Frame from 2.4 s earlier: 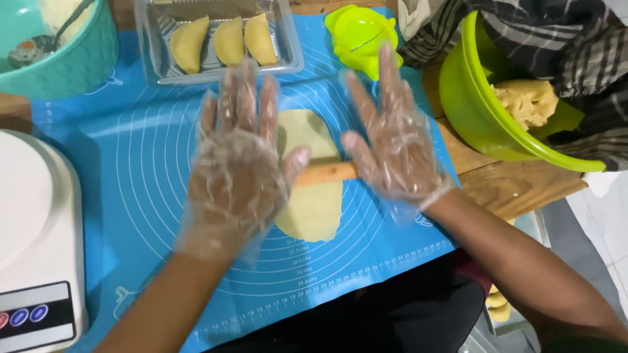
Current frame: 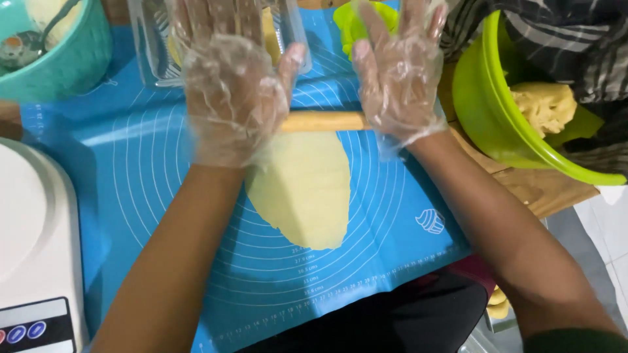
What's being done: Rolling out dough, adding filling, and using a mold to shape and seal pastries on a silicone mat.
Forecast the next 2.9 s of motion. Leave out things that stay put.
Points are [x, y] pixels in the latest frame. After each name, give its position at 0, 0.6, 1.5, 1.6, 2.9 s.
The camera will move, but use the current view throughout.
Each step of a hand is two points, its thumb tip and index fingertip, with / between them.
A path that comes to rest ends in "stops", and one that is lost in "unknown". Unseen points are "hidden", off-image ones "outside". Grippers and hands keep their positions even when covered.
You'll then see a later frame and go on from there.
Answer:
wooden rolling pin: [322, 121] [327, 148] [314, 156] [316, 170] [330, 220]
left hand: [300, 49]/[228, 27] [297, 117]/[252, 51] [275, 167]/[259, 114] [278, 195]/[266, 143] [302, 143]/[274, 98]
right hand: [367, 0]/outside [345, 113]/[358, 59] [352, 145]/[350, 101] [364, 171]/[351, 121] [381, 135]/[376, 79]

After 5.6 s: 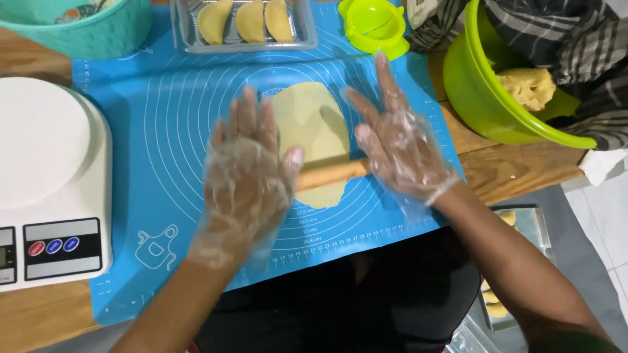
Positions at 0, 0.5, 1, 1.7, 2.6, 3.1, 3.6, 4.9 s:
wooden rolling pin: [319, 176] [323, 176] [313, 135] [316, 124] [305, 120] [301, 85] [308, 141] [307, 132]
left hand: [300, 151]/[264, 91] [309, 168]/[282, 105] [314, 93]/[276, 22] [317, 106]/[290, 38] [272, 126]/[261, 83] [284, 74]/[259, 11] [293, 178]/[283, 122] [299, 83]/[285, 10]
right hand: [356, 128]/[353, 85] [351, 136]/[346, 98] [332, 88]/[334, 39] [336, 91]/[347, 34] [342, 114]/[342, 68] [344, 94]/[333, 47] [373, 171]/[369, 120] [348, 86]/[349, 31]

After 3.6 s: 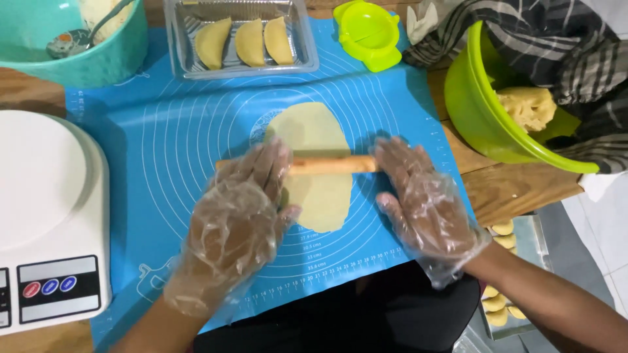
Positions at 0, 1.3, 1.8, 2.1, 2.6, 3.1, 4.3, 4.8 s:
wooden rolling pin: [312, 166] [311, 157] [311, 202] [314, 225] [311, 165] [307, 166] [312, 176] [333, 129]
left hand: [297, 202]/[287, 146] [302, 108]/[288, 33] [296, 197]/[279, 140] [252, 209]/[260, 170] [278, 121]/[256, 64] [278, 124]/[254, 64] [289, 160]/[267, 100] [288, 74]/outside
right hand: [379, 197]/[375, 146] [353, 112]/[355, 59] [376, 140]/[359, 112] [366, 206]/[359, 166] [341, 119]/[346, 68] [331, 117]/[345, 66] [368, 116]/[377, 96] [381, 82]/[394, 24]

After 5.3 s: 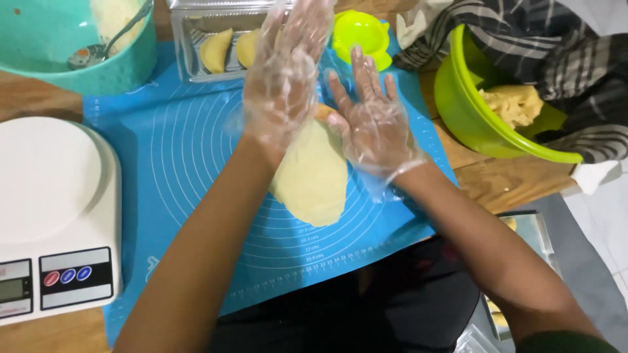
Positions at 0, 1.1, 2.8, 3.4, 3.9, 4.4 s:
wooden rolling pin: [325, 114] [331, 112] [334, 100] [343, 135] [351, 170] [360, 202]
left hand: [306, 46]/[328, 7] [317, 256]/[339, 219] [305, 60]/[292, 22] [304, 136]/[299, 90] [303, 208]/[295, 168] [317, 250]/[310, 205]
right hand: [332, 119]/[330, 72] [339, 123]/[331, 98] [316, 53]/[329, 6] [340, 121]/[347, 95] [369, 188]/[351, 152] [384, 217]/[364, 179]

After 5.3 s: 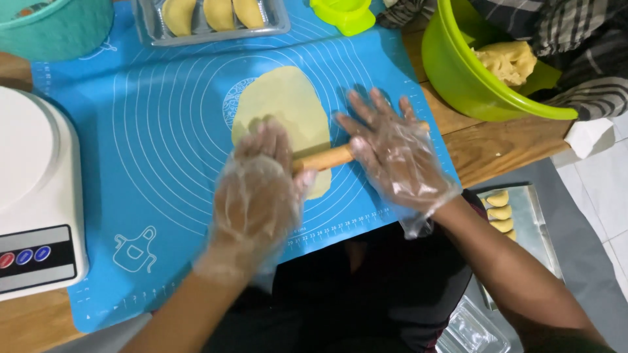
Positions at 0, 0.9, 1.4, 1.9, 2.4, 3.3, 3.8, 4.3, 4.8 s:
wooden rolling pin: [339, 155] [347, 184] [318, 129] [312, 107] [326, 137] [309, 93] [330, 157] [398, 122] [422, 111]
left hand: [316, 176]/[281, 117] [333, 230]/[309, 168] [294, 86]/[264, 22] [294, 32]/outside [304, 127]/[282, 57] [289, 36]/outside [287, 178]/[275, 181] [223, 62]/[217, 76] [269, 54]/[273, 76]
right hand: [354, 139]/[337, 105] [375, 215]/[370, 163] [333, 80]/[328, 32] [329, 25]/outside [339, 104]/[334, 50] [322, 21]/outside [369, 159]/[348, 134] [432, 159]/[421, 127] [447, 130]/[443, 110]

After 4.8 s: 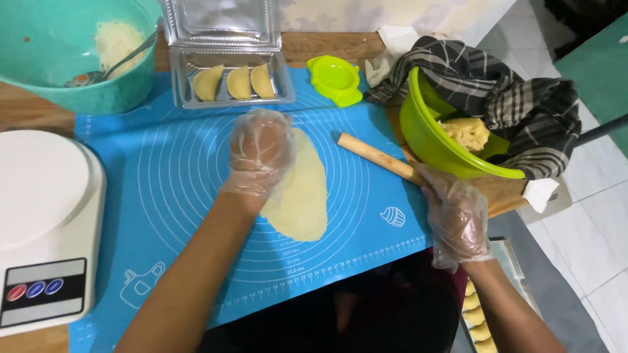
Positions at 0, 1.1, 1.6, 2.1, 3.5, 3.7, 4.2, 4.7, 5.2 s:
flat dough sheet: [296, 186] [301, 191] [294, 192] [351, 212] [309, 177] [306, 169] [305, 170] [301, 169] [296, 170]
lime green pastry mold: [335, 79] [331, 79] [336, 64] [324, 126] hidden hidden hidden hidden hidden
left hand: [277, 120]/[279, 136] [300, 141]/[300, 136] [306, 137]/[304, 147] [354, 109]/[336, 119] [275, 130]/[284, 146] [275, 124]/[274, 135] [278, 128]/[275, 135] [276, 127]/[274, 132] [270, 164]/[270, 121]
right hand: [423, 185]/[419, 168] [351, 69]/[343, 60] [364, 63]/[363, 47] [343, 123]/[341, 103] [342, 157]/[337, 157] [332, 151]/[330, 147] [322, 151]/[325, 149] [324, 148]/[327, 150] [289, 125]/[291, 119]

